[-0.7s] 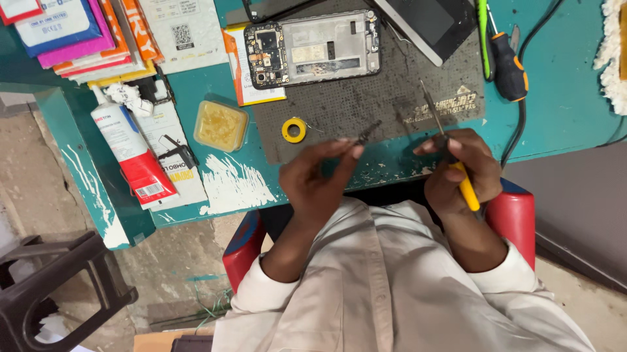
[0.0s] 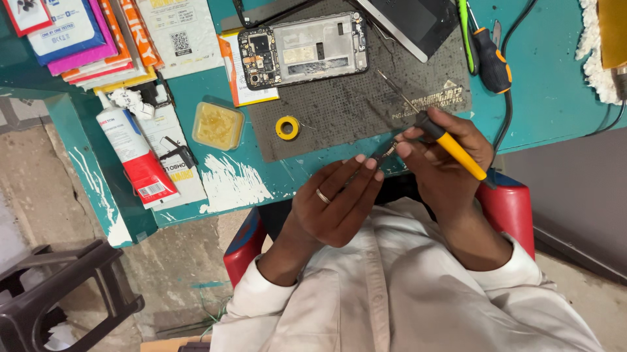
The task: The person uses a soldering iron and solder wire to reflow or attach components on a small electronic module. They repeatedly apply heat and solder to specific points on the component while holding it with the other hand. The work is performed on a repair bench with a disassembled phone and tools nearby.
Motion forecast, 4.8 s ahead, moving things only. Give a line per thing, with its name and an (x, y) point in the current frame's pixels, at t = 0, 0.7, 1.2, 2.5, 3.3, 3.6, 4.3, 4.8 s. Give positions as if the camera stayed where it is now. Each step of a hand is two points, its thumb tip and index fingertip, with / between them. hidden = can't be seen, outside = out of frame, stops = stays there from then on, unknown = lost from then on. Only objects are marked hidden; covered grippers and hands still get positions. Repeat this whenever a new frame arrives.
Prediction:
small black circuit board: (384, 151) (385, 148) (384, 155) (378, 145) (366, 157) (366, 155) (363, 150) (340, 136)
yellow-handled soldering iron: (436, 132) (436, 128) (442, 132) (426, 132) (428, 143) (428, 142) (440, 134) (414, 135)
left hand: (372, 180)/(377, 168) (370, 177)/(373, 165) (368, 185)/(369, 174) (362, 157)/(356, 148) (356, 176)/(342, 151) (356, 174)/(343, 149) (355, 171)/(339, 145) (331, 156)/(313, 138)
right hand: (403, 147)/(431, 114) (404, 144)/(434, 111) (429, 142)/(441, 114) (390, 146)/(417, 130) (385, 164)/(419, 144) (384, 164)/(419, 145) (401, 161)/(433, 135) (389, 142)/(403, 131)

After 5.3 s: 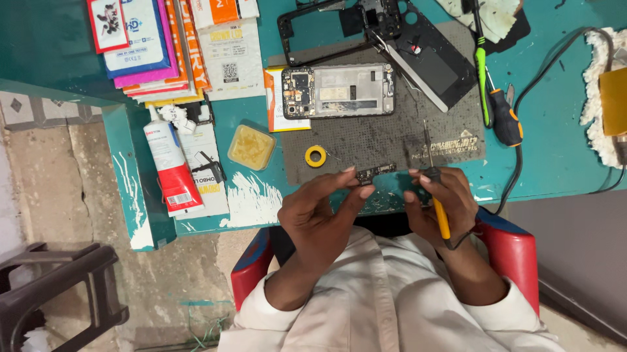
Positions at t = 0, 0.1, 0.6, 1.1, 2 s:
small black circuit board: (375, 173) (378, 172) (384, 172) (385, 174) (354, 178)
yellow-handled soldering iron: (433, 184) (433, 182) (433, 180) (433, 181) (449, 185)
left hand: (365, 192)/(350, 174) (367, 193)/(352, 174) (375, 192)/(360, 171) (374, 194)/(359, 174) (361, 192)/(339, 182)
right hand: (408, 186)/(424, 178) (408, 186)/(424, 178) (407, 185)/(424, 177) (407, 186)/(422, 178) (454, 200)/(445, 176)

